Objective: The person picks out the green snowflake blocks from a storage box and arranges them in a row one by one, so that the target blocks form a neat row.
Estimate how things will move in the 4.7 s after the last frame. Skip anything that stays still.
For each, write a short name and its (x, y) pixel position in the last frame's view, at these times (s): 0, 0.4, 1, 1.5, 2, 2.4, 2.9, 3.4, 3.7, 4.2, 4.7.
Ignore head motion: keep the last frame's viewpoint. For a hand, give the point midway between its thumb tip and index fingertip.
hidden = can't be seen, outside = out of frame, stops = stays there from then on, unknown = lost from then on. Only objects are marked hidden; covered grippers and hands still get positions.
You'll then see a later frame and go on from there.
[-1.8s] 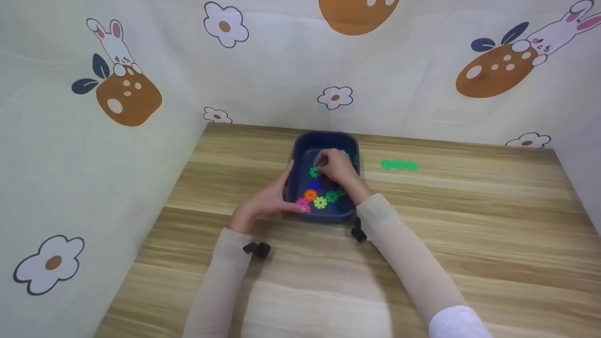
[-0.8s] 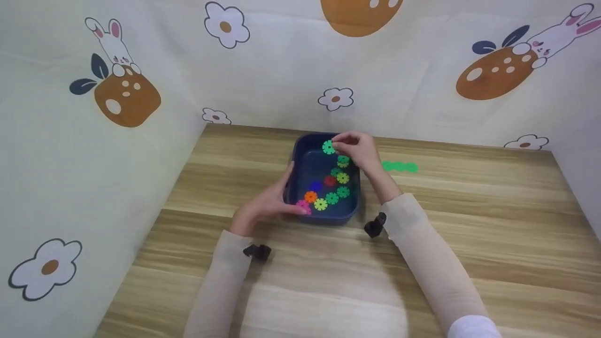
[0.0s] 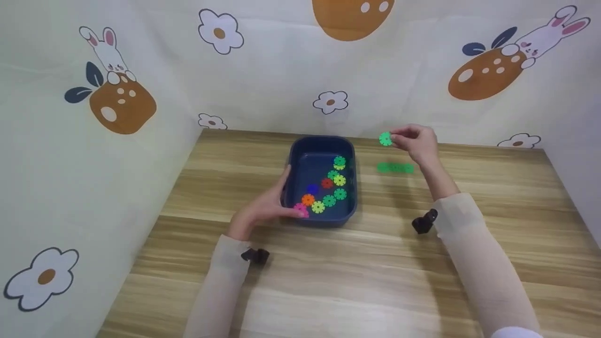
green snowflake block: (386, 139) (414, 146) (424, 157) (421, 168) stops
right hand: (387, 137) (416, 145) (425, 158) (424, 167) (423, 168) (427, 164) (426, 155) (417, 146) (406, 143) (385, 139) (355, 140)

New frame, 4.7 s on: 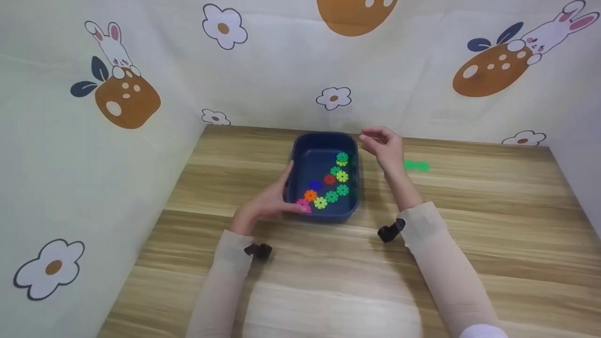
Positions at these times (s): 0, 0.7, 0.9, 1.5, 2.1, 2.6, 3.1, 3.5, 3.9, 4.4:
green snowflake block: (335, 171) (335, 171) (333, 172) (325, 177) (319, 181) (315, 185) (311, 180) (309, 179) (308, 173) (320, 157)
right hand: (358, 136) (317, 149) (312, 154) (313, 165) (315, 183) (310, 189) (308, 182) (307, 179) (307, 172) (320, 156)

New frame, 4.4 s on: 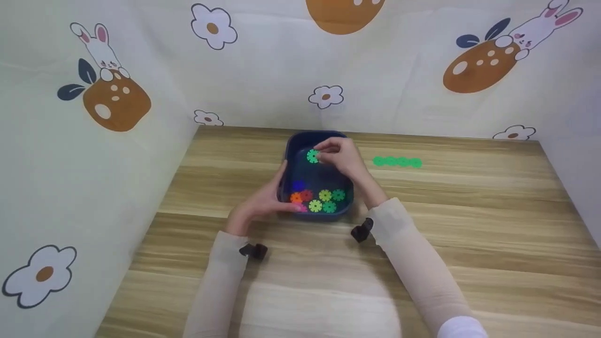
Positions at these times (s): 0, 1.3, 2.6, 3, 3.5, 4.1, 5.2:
green snowflake block: (314, 156) (371, 132) (426, 145) (430, 150) (430, 158) (429, 163) (429, 165)
right hand: (313, 155) (372, 131) (426, 146) (432, 152) (431, 159) (430, 163) (426, 151)

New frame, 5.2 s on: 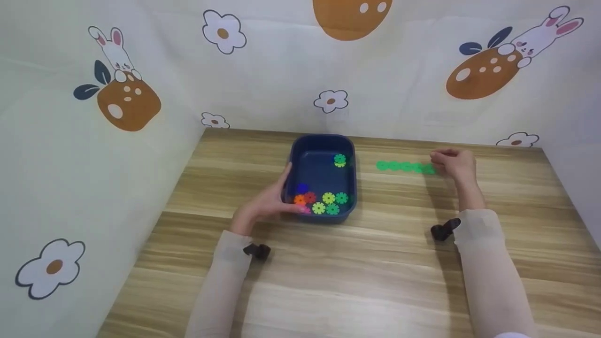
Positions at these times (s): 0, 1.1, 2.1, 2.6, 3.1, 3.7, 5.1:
green snowflake block: (333, 209) (333, 209) (333, 209) (333, 209) (329, 211) hidden (334, 166)
right hand: (429, 156) (386, 154) (328, 169) (320, 201) (327, 211) (313, 213) (333, 163)

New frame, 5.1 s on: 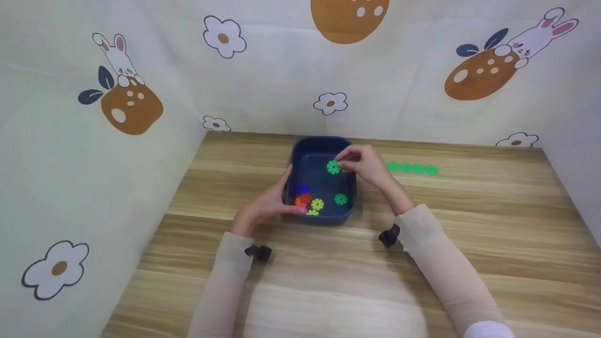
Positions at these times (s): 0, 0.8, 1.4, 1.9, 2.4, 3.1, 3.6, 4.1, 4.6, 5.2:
green snowflake block: (333, 167) (396, 148) (433, 153) (446, 166) (444, 170) stops
right hand: (333, 165) (398, 148) (437, 154) (449, 167) (447, 172) (444, 162) (431, 150) (407, 143) (381, 141) (345, 146)

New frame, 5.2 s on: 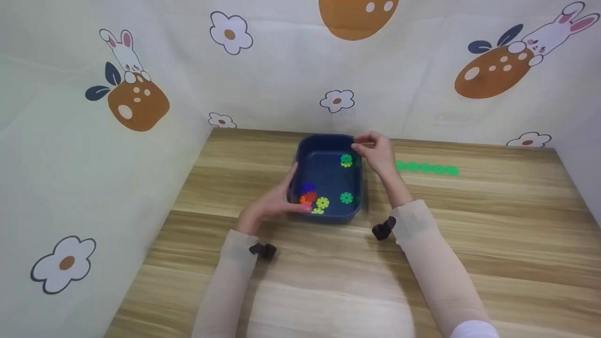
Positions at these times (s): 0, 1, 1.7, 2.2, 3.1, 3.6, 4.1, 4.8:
green snowflake block: (347, 160) hidden (326, 173) (322, 167) (326, 155) (339, 144) (359, 135) (398, 132)
right hand: (351, 145) (327, 166) (323, 176) (318, 169) (321, 157) (334, 147) (355, 138) (393, 136)

